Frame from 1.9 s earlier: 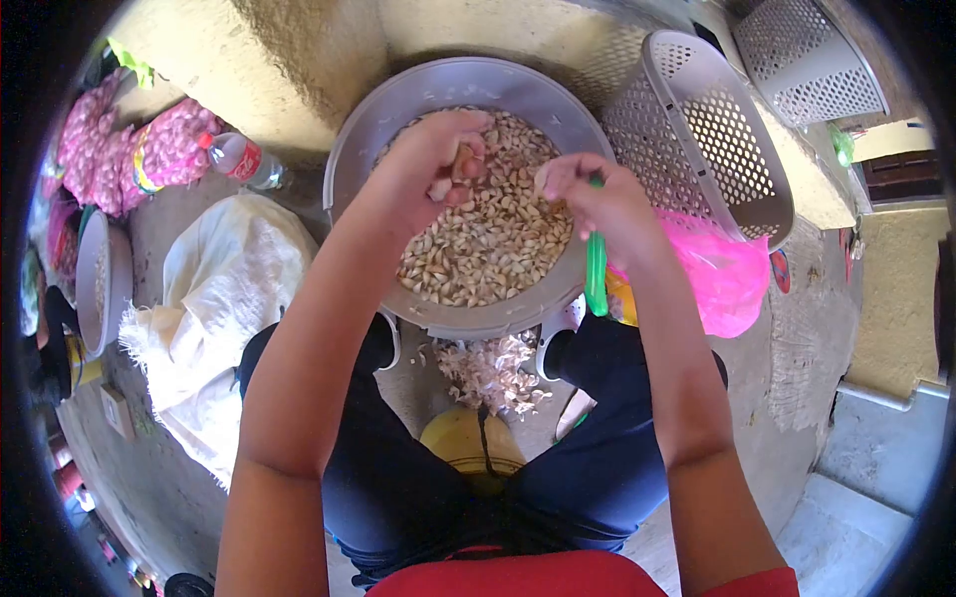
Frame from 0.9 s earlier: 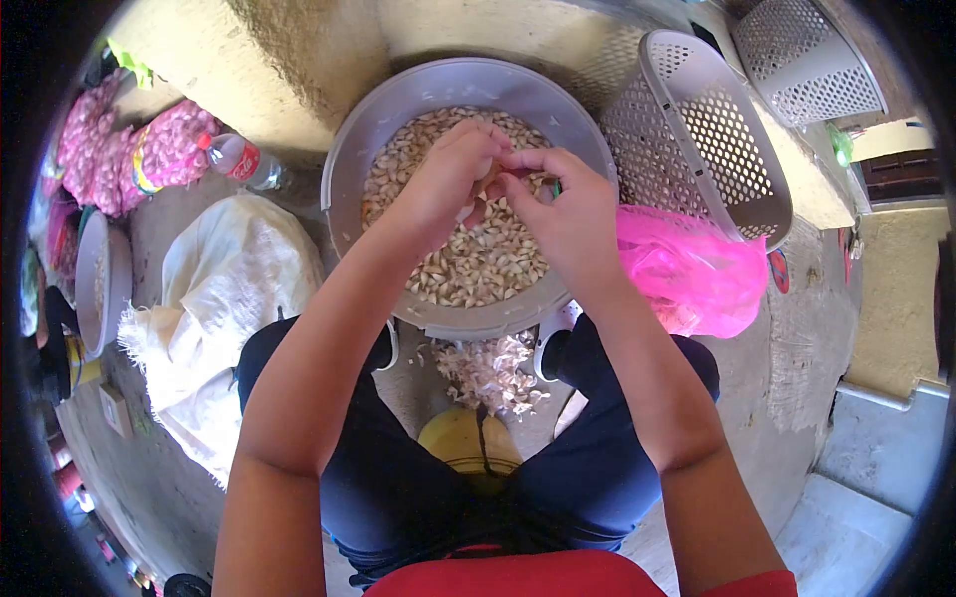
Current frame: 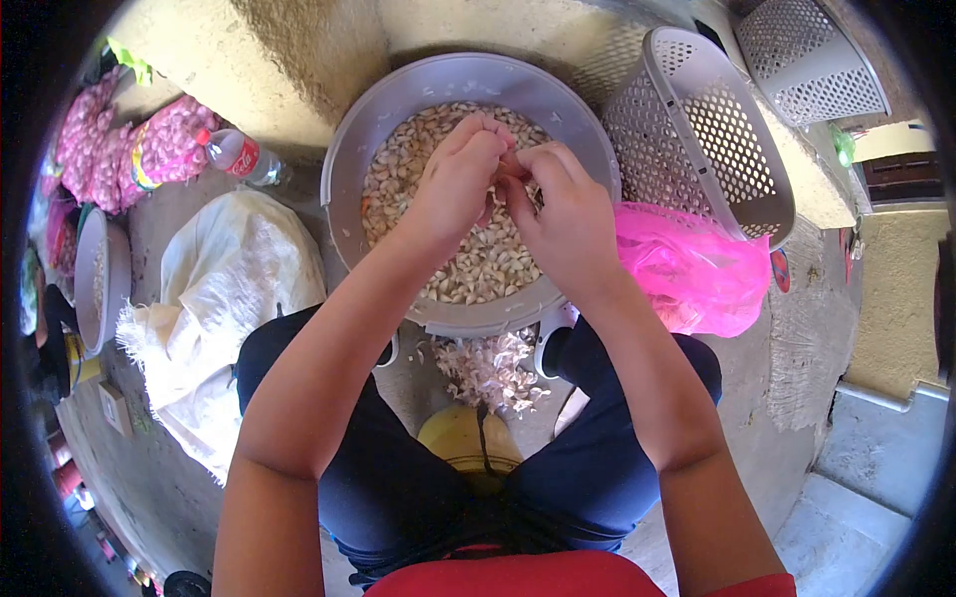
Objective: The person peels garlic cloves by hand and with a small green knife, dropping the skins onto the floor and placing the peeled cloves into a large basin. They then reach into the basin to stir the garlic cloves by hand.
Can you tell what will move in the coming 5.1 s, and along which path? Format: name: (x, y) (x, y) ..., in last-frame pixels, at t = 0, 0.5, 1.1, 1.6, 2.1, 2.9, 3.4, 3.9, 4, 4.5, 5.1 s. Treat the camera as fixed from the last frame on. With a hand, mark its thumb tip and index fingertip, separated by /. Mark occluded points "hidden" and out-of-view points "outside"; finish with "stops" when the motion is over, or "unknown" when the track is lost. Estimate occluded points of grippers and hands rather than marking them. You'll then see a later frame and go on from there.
small green knife: hidden hidden (565, 198) (574, 251) (570, 247) (560, 249) (558, 249) (561, 239) (561, 239) (572, 240) (575, 245)
garlic clove: (503, 167) (508, 165) (512, 139) (517, 127) (537, 137) (541, 141) (529, 140) (548, 130) (550, 129) (537, 136) (533, 149)
handful of unpeeled garlic cloves: hidden hidden (465, 198) (467, 194) (479, 139) (478, 143) (477, 145) (472, 147) (473, 147) (475, 151) (479, 156)
left hand: (496, 141)/(511, 142) (506, 137)/(515, 145) (501, 117)/(521, 135) (503, 108)/(532, 124) (531, 127)/(537, 125) (525, 138)/(532, 134) (517, 138)/(513, 140) (512, 140)/(506, 149) (520, 137)/(516, 154) (516, 152)/(511, 159) (511, 160)/(500, 156)
right hand: (510, 189)/(519, 165) (520, 173)/(531, 157) (525, 186)/(535, 171) (540, 148)/(535, 150) (531, 159)/(529, 155) (555, 144)/(540, 140) (525, 152)/(521, 154) (546, 136)/(541, 135) (551, 136)/(544, 132) (541, 143)/(539, 135) (533, 161)/(533, 149)

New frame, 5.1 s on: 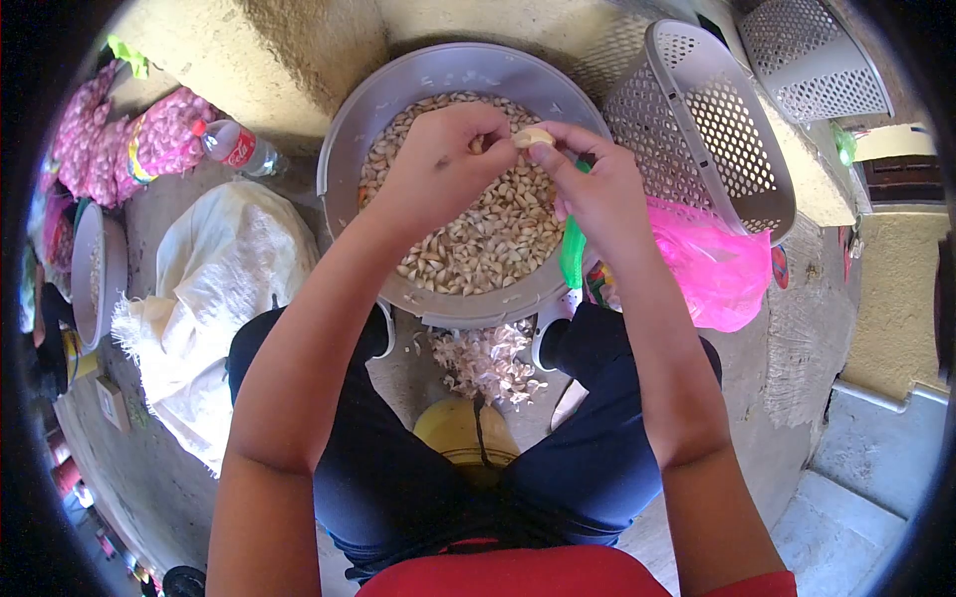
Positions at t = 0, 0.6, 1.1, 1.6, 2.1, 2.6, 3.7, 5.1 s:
small green knife: (575, 236) (567, 241) (579, 237) (572, 238) (546, 249) (547, 260) (555, 255) (555, 248)
garlic clove: (533, 137) (533, 135) (541, 137) (537, 134) (533, 138) (533, 155) (521, 159) (525, 159)
handful of unpeeled garlic cloves: (478, 143) (455, 191) (475, 141) (476, 146) (473, 143) (479, 150) hidden hidden
left hand: (511, 148)/(499, 144) (504, 140)/(503, 155) (521, 152)/(515, 132) (518, 154)/(505, 153) (518, 146)/(518, 157) (521, 159)/(515, 167) (507, 170)/(500, 168) (511, 153)/(508, 167)
right hand: (533, 149)/(534, 137) (540, 143)/(519, 135) (536, 144)/(536, 140) (540, 141)/(531, 135) (555, 132)/(532, 155) (551, 147)/(536, 166) (531, 144)/(510, 157) (521, 160)/(506, 152)

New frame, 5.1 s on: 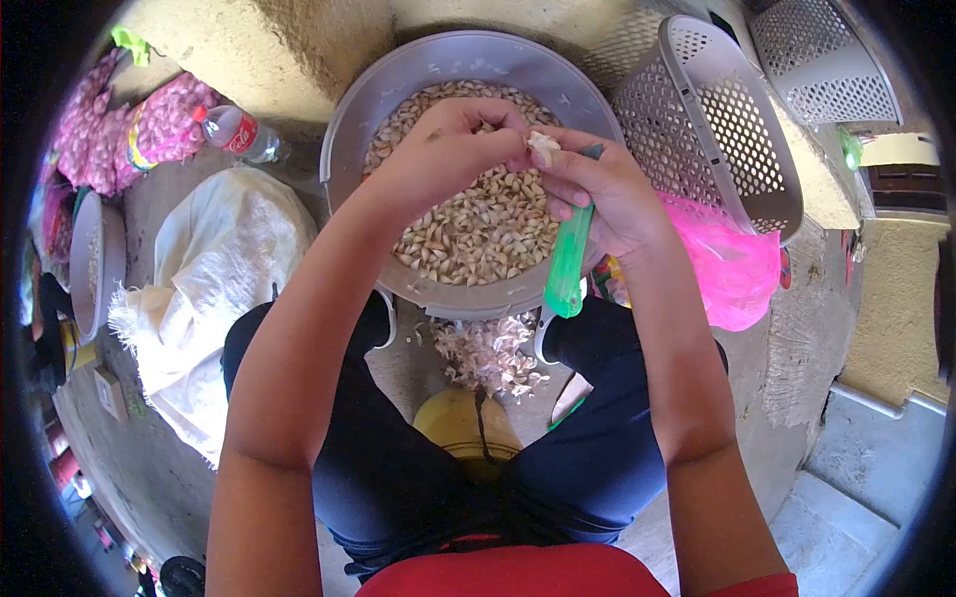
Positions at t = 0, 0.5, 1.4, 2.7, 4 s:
small green knife: (572, 242) (593, 237) (584, 242) (592, 242) (599, 265)
handful of unpeeled garlic cloves: hidden hidden (484, 133) hidden (461, 199)
left hand: (530, 141)/(525, 156) (544, 144)/(529, 149) (532, 149)/(523, 152) (505, 117)/(499, 127) (539, 145)/(536, 165)
right hand: (540, 149)/(523, 140) (538, 157)/(541, 130) (535, 157)/(528, 139) (561, 147)/(538, 126) (531, 162)/(529, 135)

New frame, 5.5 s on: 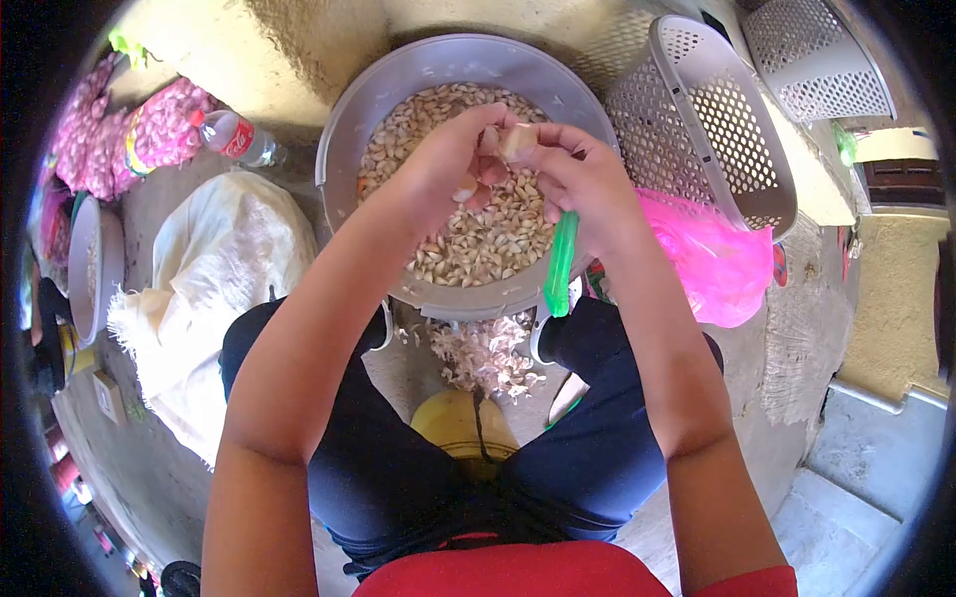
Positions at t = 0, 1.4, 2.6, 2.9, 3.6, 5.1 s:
small green knife: (563, 246) (568, 242) (571, 222) (576, 240) (571, 239) (666, 186)
garlic clove: (517, 143) (552, 135) (533, 122) (524, 139) (522, 145) (712, 93)
handful of unpeeled garlic cloves: (465, 190) hidden (446, 182) hidden hidden hidden
left hand: (502, 117)/(519, 133) (532, 158)/(526, 154) (509, 124)/(505, 138) (504, 128)/(502, 128) (508, 139)/(504, 132) (504, 118)/(498, 130)
right hand: (522, 147)/(520, 144) (553, 133)/(552, 134) (543, 135)/(539, 108) (535, 144)/(534, 130) (520, 150)/(527, 151) (727, 114)/(707, 104)

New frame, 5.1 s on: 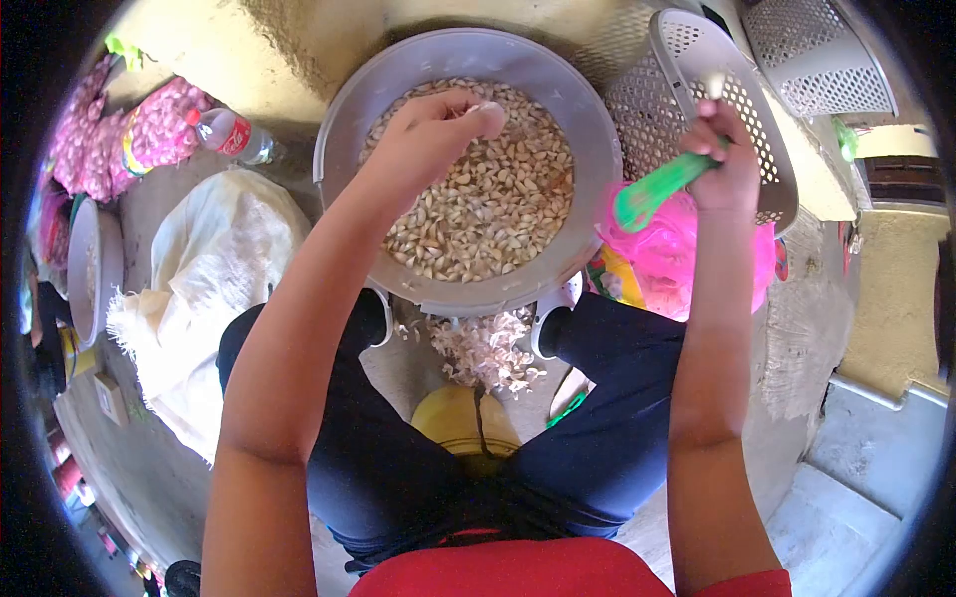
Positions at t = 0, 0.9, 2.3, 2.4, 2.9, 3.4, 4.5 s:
small green knife: (668, 181) hidden (582, 260) (582, 258) (562, 244) (571, 240) (562, 233)
garlic clove: hidden (423, 159) (512, 147) (515, 148) (522, 155) (533, 142) (538, 139)
left hand: (502, 113)/(496, 125) (455, 104)/(488, 116) (516, 115)/(502, 136) (518, 117)/(504, 135) (529, 127)/(512, 142) (527, 121)/(526, 119) (525, 148)/(519, 152)
right hand: (729, 109)/(709, 98) (495, 316)/(489, 296) (527, 159)/(534, 148) (529, 161)/(536, 150) (529, 161)/(532, 158) (551, 132)/(541, 140) (539, 137)/(524, 132)

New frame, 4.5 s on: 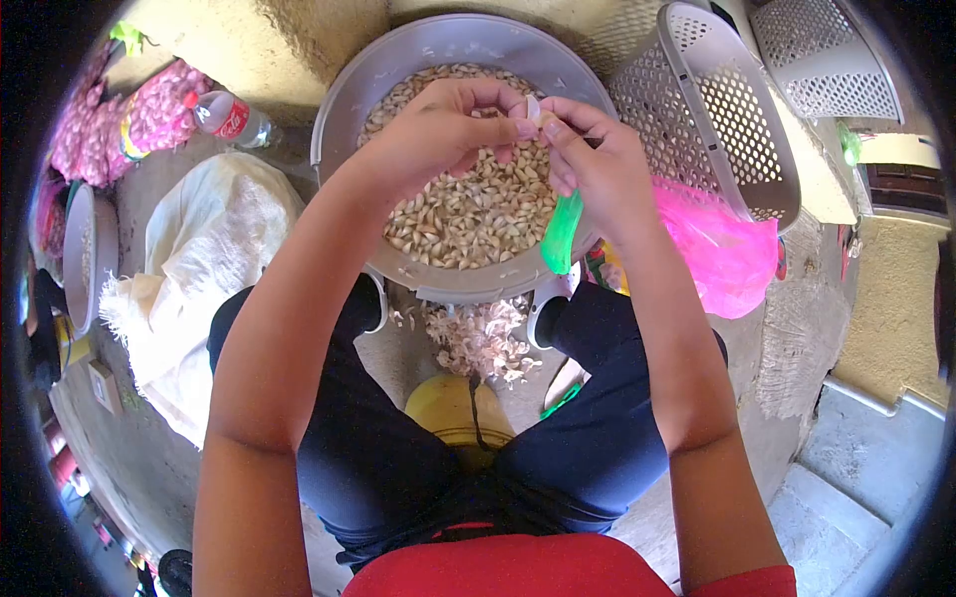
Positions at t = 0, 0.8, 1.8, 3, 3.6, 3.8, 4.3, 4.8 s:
small green knife: (566, 218) (582, 219) (570, 230) (612, 240) (599, 237) (576, 252) (601, 282) (619, 304)
garlic clove: (544, 121) (541, 124) (540, 130) (549, 146) hidden hidden hidden hidden
handful of unpeeled garlic cloves: hidden (449, 165) hidden hidden hidden hidden (443, 147) (487, 114)
left hand: (530, 128)/(524, 133) (527, 114)/(525, 127) (529, 119)/(518, 115) (497, 88)/(491, 99) (531, 122)/(522, 132) (515, 135)/(506, 141) (466, 107)/(471, 112) (491, 106)/(493, 91)
right hand: (545, 119)/(529, 114) (547, 131)/(538, 123) (527, 143)/(525, 127) (552, 152)/(544, 137) (537, 144)/(542, 97) (513, 155)/(512, 121) (507, 275)/(496, 260) (501, 335)/(486, 326)

